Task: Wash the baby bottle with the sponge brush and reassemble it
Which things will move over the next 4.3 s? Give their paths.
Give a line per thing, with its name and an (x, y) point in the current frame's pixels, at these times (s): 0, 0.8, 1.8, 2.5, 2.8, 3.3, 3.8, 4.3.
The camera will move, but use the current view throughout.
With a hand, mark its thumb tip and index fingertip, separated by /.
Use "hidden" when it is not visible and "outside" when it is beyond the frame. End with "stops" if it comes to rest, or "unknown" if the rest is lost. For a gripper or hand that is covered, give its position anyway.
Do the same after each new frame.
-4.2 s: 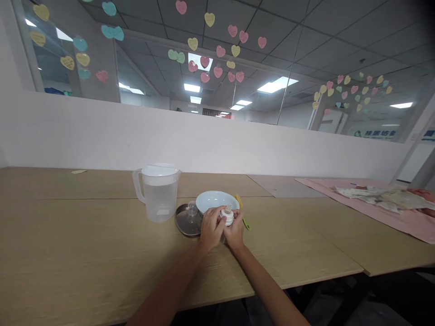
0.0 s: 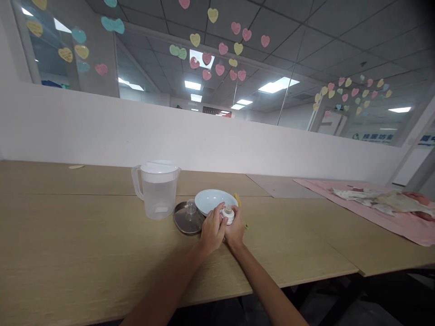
translucent silicone nipple: (229, 209) (226, 210) (225, 211) stops
clear plastic bottle cap: (191, 208) (190, 206) (218, 208) (220, 211) stops
left hand: (225, 217)/(225, 204) (190, 206)/(192, 194) (218, 215)/(216, 203) (221, 214)/(220, 201) (221, 213)/(219, 202) (220, 214)/(219, 202) (221, 213)/(218, 202) (224, 223)/(216, 199)
right hand: (220, 215)/(230, 209) (222, 218)/(226, 207) (216, 219)/(227, 204) (215, 220)/(224, 203) (215, 219)/(223, 203) (214, 218)/(223, 205) (214, 218)/(224, 204) (228, 217)/(236, 201)

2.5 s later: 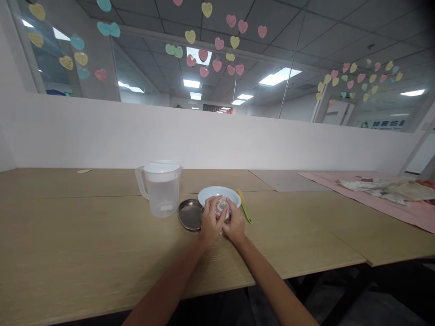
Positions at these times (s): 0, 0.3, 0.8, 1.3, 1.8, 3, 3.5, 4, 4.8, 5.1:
clear plastic bottle cap: (222, 206) (222, 207) (223, 206) (224, 206) (225, 206) (233, 205) (244, 202) (243, 200) (232, 199) hidden
left hand: (224, 209)/(222, 197) (223, 209)/(221, 198) (223, 210)/(221, 198) (224, 208)/(221, 198) (227, 218)/(218, 195) (232, 219)/(227, 198) (233, 220)/(230, 200) (231, 217)/(227, 199) stops
right hand: (219, 215)/(227, 198) (218, 214)/(225, 199) (218, 213)/(226, 200) (218, 213)/(227, 200) (231, 212)/(238, 196) (231, 212)/(242, 198) (238, 210)/(253, 198) (238, 202)/(244, 193) (233, 203)/(229, 195) (233, 204)/(226, 199)

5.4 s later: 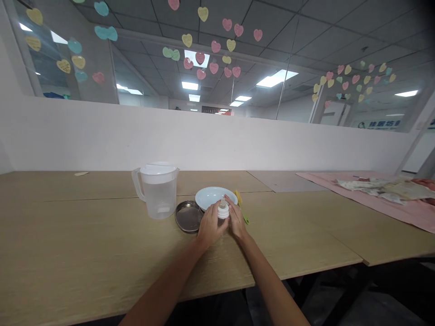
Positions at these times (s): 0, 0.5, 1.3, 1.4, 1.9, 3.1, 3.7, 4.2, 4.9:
white screw collar ring: (223, 211) (223, 210) (224, 211) (224, 211) (225, 208) hidden (236, 195) (253, 193) (247, 193)
translucent silicone nipple: (223, 204) (223, 203) (225, 204) (224, 205) (225, 203) hidden (239, 189) (259, 191) (249, 189)
right hand: (231, 206)/(223, 199) (231, 206)/(228, 204) (230, 208)/(226, 207) (228, 209)/(225, 207) (223, 211)/(224, 205) unknown

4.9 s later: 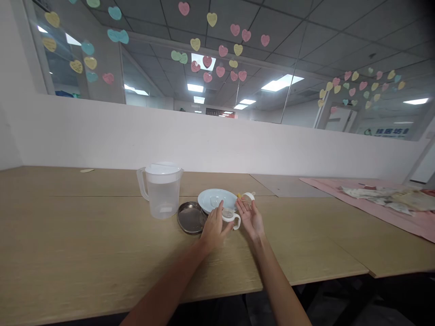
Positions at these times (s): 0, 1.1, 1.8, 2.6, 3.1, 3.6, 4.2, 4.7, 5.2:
white screw collar ring: (249, 197) (239, 201) (250, 204) (244, 203) (241, 204) (238, 205) (237, 205) (232, 216) (235, 215)
translucent silicone nipple: (252, 193) (242, 196) (254, 199) (246, 195) (240, 200) (234, 204) (237, 200) (228, 216) (232, 215)
left hand: (232, 223)/(224, 201) (232, 223)/(225, 202) (232, 223)/(225, 202) (232, 223)/(228, 203) (232, 222)/(228, 204) (232, 223)/(228, 204) (232, 221)/(226, 201) (229, 221)/(232, 211) (235, 223)/(239, 223)
right hand: (251, 199)/(247, 199) (240, 202)/(240, 201) (247, 204)/(250, 203) (241, 204)/(245, 199) unknown

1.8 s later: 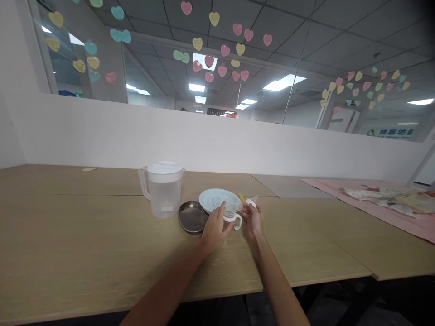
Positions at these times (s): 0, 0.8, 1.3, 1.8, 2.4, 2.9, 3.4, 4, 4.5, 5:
white screw collar ring: (251, 204) (246, 203) (242, 204) (239, 205) (238, 205) (234, 216) (236, 215) (235, 215) (248, 214) (260, 213)
translucent silicone nipple: (255, 199) (248, 195) (241, 200) (235, 204) (238, 200) (229, 216) (234, 215) hidden hidden (216, 214)
left hand: (233, 223)/(226, 202) (233, 222)/(229, 203) (233, 222)/(229, 204) (233, 223)/(230, 204) (234, 221)/(227, 201) (230, 221)/(233, 211) (237, 223)/(241, 223) (235, 223)/(241, 224) (233, 222)/(238, 224) (210, 205)/(211, 207)

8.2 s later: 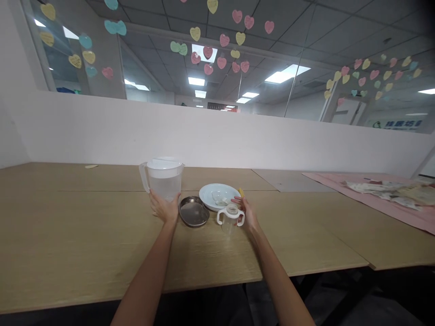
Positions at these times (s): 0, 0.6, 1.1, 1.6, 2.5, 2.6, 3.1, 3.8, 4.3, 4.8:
translucent pitcher with white lid: (176, 184) (186, 182) (186, 183) (186, 183) (187, 179) (192, 180) (199, 186) (200, 186) (168, 179) (162, 184)
right hand: (243, 196)/(235, 199) (238, 204)/(236, 218) stops

